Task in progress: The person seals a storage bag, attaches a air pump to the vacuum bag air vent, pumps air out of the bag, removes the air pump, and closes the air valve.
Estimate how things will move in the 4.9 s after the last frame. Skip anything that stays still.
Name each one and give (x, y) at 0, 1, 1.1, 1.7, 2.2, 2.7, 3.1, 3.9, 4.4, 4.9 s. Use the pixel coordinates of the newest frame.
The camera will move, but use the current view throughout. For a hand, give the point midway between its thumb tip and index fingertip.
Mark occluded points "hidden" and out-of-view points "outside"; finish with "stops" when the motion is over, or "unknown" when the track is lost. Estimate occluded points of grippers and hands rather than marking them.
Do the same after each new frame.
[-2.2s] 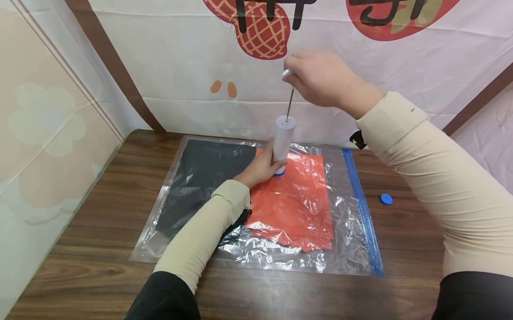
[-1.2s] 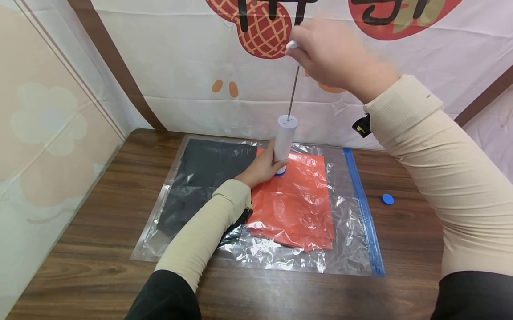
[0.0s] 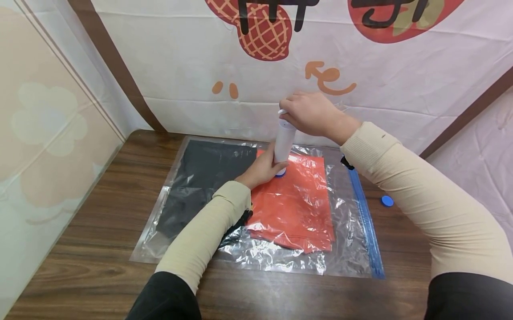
right hand: (274, 117) (283, 77) (284, 69) (289, 25) (283, 59) (276, 105) (275, 115) (280, 93) (291, 38) (290, 36)

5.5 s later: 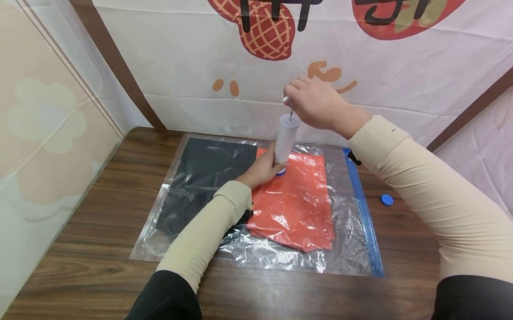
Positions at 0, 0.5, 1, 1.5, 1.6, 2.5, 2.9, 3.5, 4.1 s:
right hand: (277, 103) (275, 118) (276, 108) (287, 59) (289, 47) (281, 84) (275, 113) (275, 118) unknown

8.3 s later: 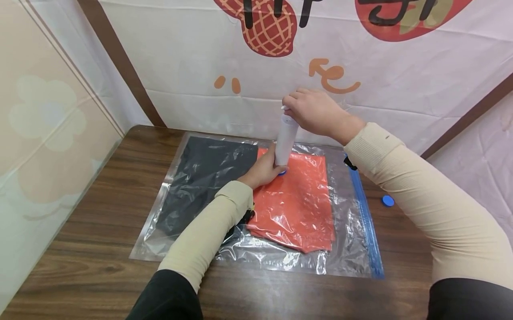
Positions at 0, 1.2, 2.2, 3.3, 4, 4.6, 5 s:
right hand: (277, 112) (291, 49) (287, 70) (280, 105) (298, 42) (296, 35) (281, 91)

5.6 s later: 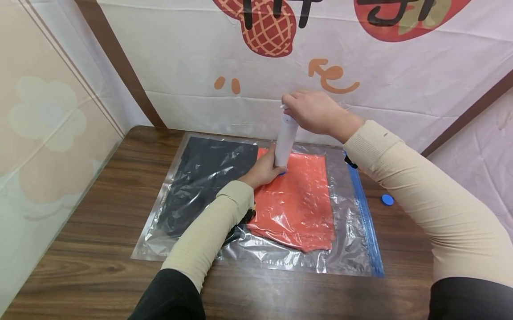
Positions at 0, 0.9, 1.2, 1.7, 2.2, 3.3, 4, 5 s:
right hand: (277, 112) (289, 68) (297, 36) (294, 33) (283, 92) (281, 88) (294, 12) (277, 113)

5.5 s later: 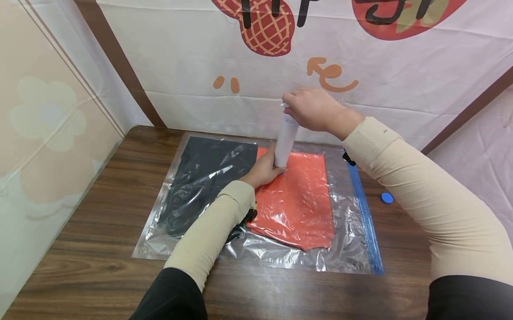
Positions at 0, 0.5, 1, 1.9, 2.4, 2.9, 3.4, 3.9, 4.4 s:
right hand: (278, 111) (278, 111) (284, 79) (288, 33) (279, 105) (278, 111) (285, 82) (292, 26) unknown

